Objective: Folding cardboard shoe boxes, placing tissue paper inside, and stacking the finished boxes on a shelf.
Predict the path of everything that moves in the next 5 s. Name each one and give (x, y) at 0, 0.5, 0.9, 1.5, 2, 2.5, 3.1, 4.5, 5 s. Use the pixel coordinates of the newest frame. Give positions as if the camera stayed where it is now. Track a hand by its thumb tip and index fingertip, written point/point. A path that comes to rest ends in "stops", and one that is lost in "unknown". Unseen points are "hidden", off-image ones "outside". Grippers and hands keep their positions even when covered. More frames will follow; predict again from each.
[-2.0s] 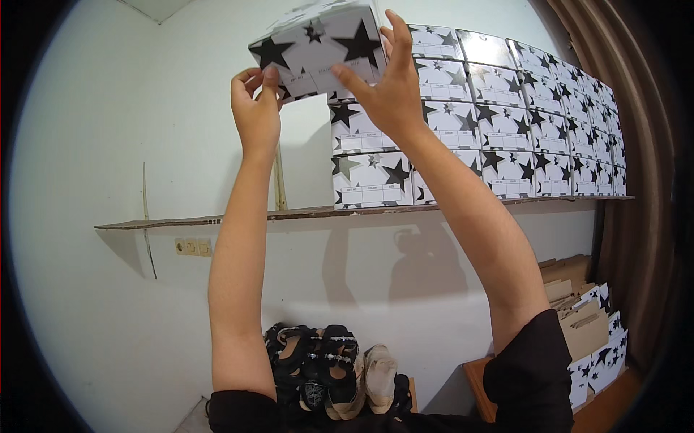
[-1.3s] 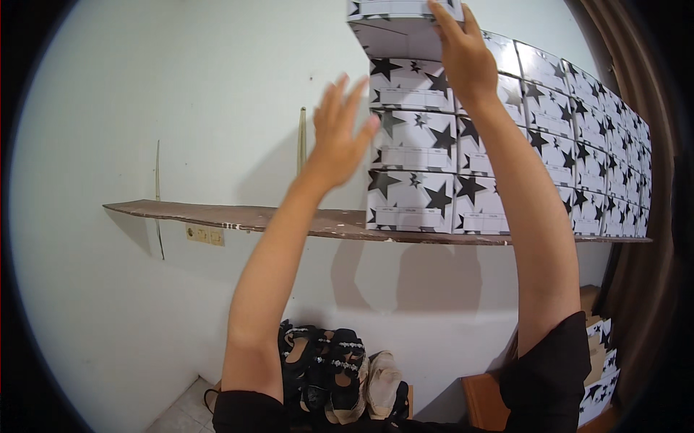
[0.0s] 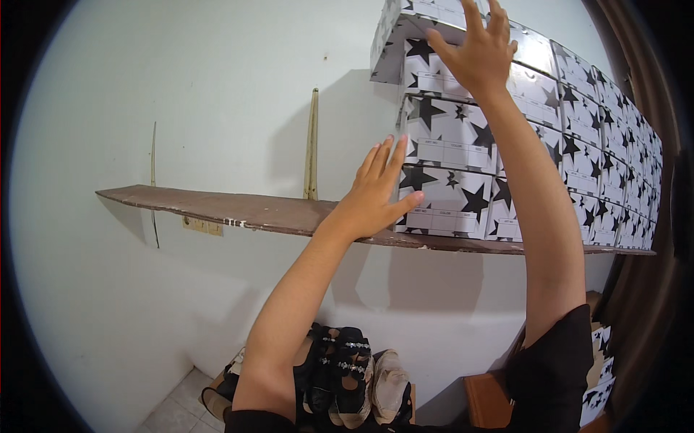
star-patterned shoe box: (428, 27) (428, 26) (432, 25) (420, 22) (449, 21) (447, 26) (444, 21) hidden hidden
right hand: (448, 25)/outside (384, 45)/outside (398, 33)/(400, 29) (370, 74)/(376, 61) (406, 89)/(406, 71) (411, 46)/(433, 16) (420, 47)/(456, 32) outside outside

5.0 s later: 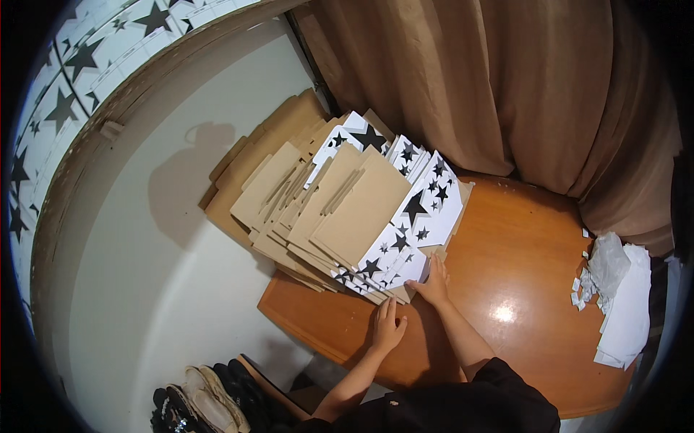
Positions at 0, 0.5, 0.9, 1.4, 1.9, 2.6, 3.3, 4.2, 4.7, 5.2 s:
star-patterned folding shoe box: (388, 224) (403, 232) (449, 304) (490, 317) (517, 323) (548, 361) (530, 374) (525, 348) (544, 356) (544, 353)
left hand: (405, 318)/(395, 297) (400, 333)/(389, 311) (407, 330)/(421, 322) (429, 317)/(421, 308) (432, 306)/(428, 299) (473, 316)/(495, 303) (494, 313)/(504, 305) (470, 282)/(468, 276) (503, 330)/(512, 311) (494, 348)/(503, 302)
right hand: (411, 281)/(431, 257) (434, 295)/(435, 292) (469, 325)/(468, 323) (574, 372)/(582, 364) (594, 371)/(598, 357) (593, 342)/(595, 329) (573, 363)/(570, 353) (583, 334)/(577, 330) (569, 355)/(581, 329) (576, 349)/(584, 326)

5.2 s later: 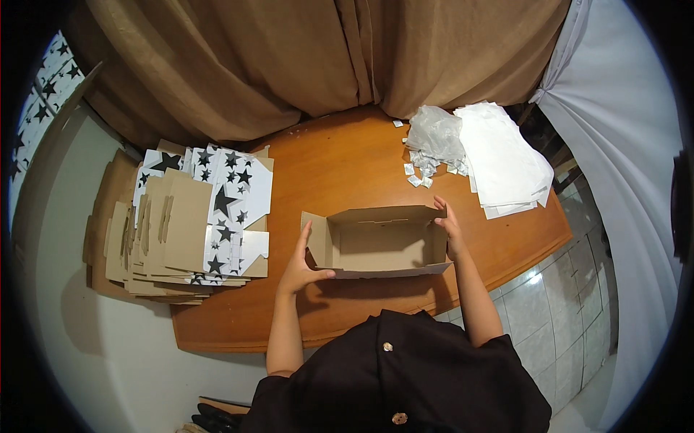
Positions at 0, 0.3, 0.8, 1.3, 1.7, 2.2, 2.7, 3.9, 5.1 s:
star-patterned folding shoe box: (383, 244) (384, 242) (381, 246) (382, 237) (383, 238) (383, 240) (383, 242) (379, 251) (404, 250)
left hand: (331, 266)/(312, 225) (339, 252)/(311, 223) (337, 252)/(315, 239) (342, 261)/(344, 248) (351, 262)/(347, 246) (346, 261)/(342, 244) (352, 245)/(323, 224) (335, 271)/(323, 249) (424, 274)/(438, 264)
right hand: (438, 221)/(435, 198) (444, 219)/(437, 198) (423, 228)/(418, 221) (420, 222)/(416, 200) (419, 226)/(422, 201) (419, 235)/(437, 206) (420, 231)/(433, 213) (442, 258)/(443, 249) (459, 266)/(464, 247)

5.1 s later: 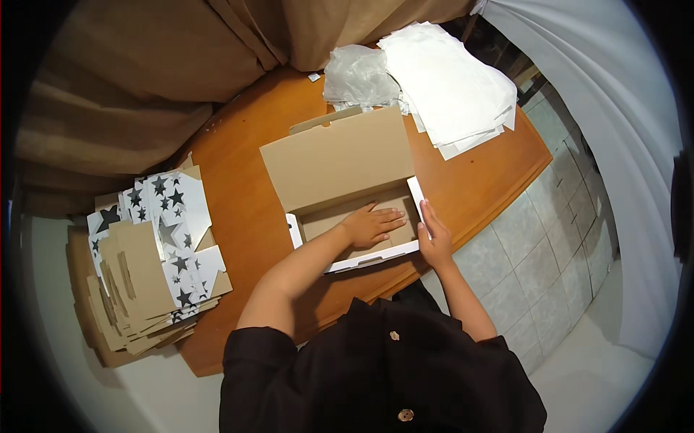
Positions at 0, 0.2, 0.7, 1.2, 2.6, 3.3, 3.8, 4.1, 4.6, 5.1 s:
star-patterned folding shoe box: (356, 222) (359, 225) (352, 209) (360, 206) stops
white tissue paper sheet: (448, 84) (448, 84) (448, 84) (451, 79) (352, 203) (357, 200) (359, 213) (358, 213) (366, 208) (371, 205)
small silica gel packet: hidden hidden hidden hidden hidden hidden hidden (401, 115) (404, 130) (406, 138)
left hand: (386, 240)/(401, 224) (331, 248)/(366, 229) (356, 241)/(359, 220) (348, 218)/(345, 207) (325, 250)/(322, 254) (376, 221)/(382, 203) (377, 212)/(379, 202) (386, 249)/(379, 230) (385, 230)/(377, 225) (352, 188)/(350, 164)
right hand: (421, 227)/(423, 204) (424, 225)/(422, 203) (426, 167)/(424, 148) (436, 144)/(435, 138) (387, 224)/(379, 205) (421, 154)/(414, 142) (409, 122)/(408, 111) (407, 128)/(407, 120) (408, 139)/(411, 130) (412, 146)/(413, 140)

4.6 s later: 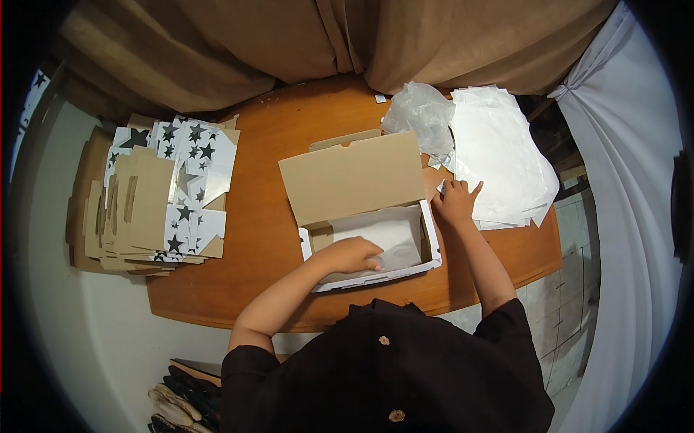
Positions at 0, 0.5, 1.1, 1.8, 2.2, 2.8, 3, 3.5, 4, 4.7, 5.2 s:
star-patterned folding shoe box: (369, 242) (369, 242) (369, 242) (369, 242) (370, 246) (369, 244) (367, 245) (355, 232) (355, 229) (353, 222) (351, 218)
small silica gel packet: (441, 186) (440, 194) (451, 196) (403, 234) (370, 258) (370, 258) hidden hidden hidden hidden hidden
left hand: (382, 271)/(378, 262) (371, 221)/(378, 200) (350, 216)/(354, 208) (351, 268)/(351, 257) (330, 278)/(327, 258) (335, 280)/(336, 270) (341, 285)/(348, 276) (354, 294)/(357, 287) (333, 269)/(312, 238) (319, 252)/(315, 241) (318, 252)/(314, 241)
right hand: (441, 194)/(448, 187) (442, 202)/(445, 196) (452, 197)/(453, 199) (392, 242)/(377, 232) (423, 183)/(444, 159) (409, 237)/(434, 205) (404, 258)/(435, 219) (396, 264)/(408, 246) (389, 266)/(409, 233) (384, 254)/(398, 236) (396, 247)/(396, 229)

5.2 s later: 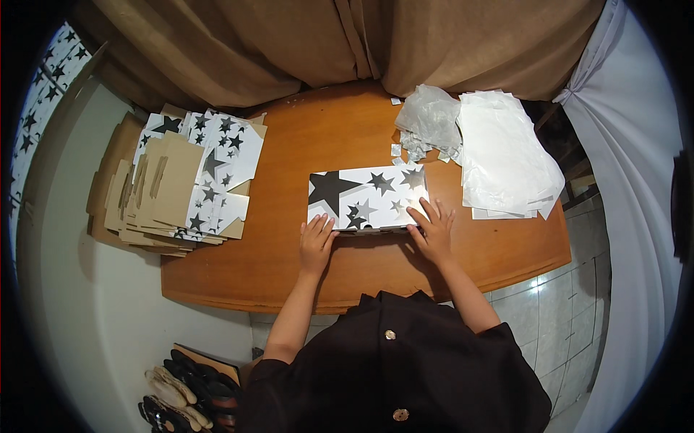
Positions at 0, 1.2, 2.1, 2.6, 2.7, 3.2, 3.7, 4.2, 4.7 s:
star-patterned folding shoe box: (368, 200) (368, 197) (359, 221) (289, 275) (253, 305) outside hidden hidden hidden
left hand: (335, 234)/(332, 222) (338, 231)/(335, 220) (373, 270)/(341, 251) (304, 314)/(271, 303) (276, 347)/(242, 334) outside outside unknown
right hand: (408, 230)/(409, 213) (374, 223)/(376, 213) (412, 204)/(411, 204) (362, 311)/(354, 261) (338, 336)/(323, 286) outside unknown

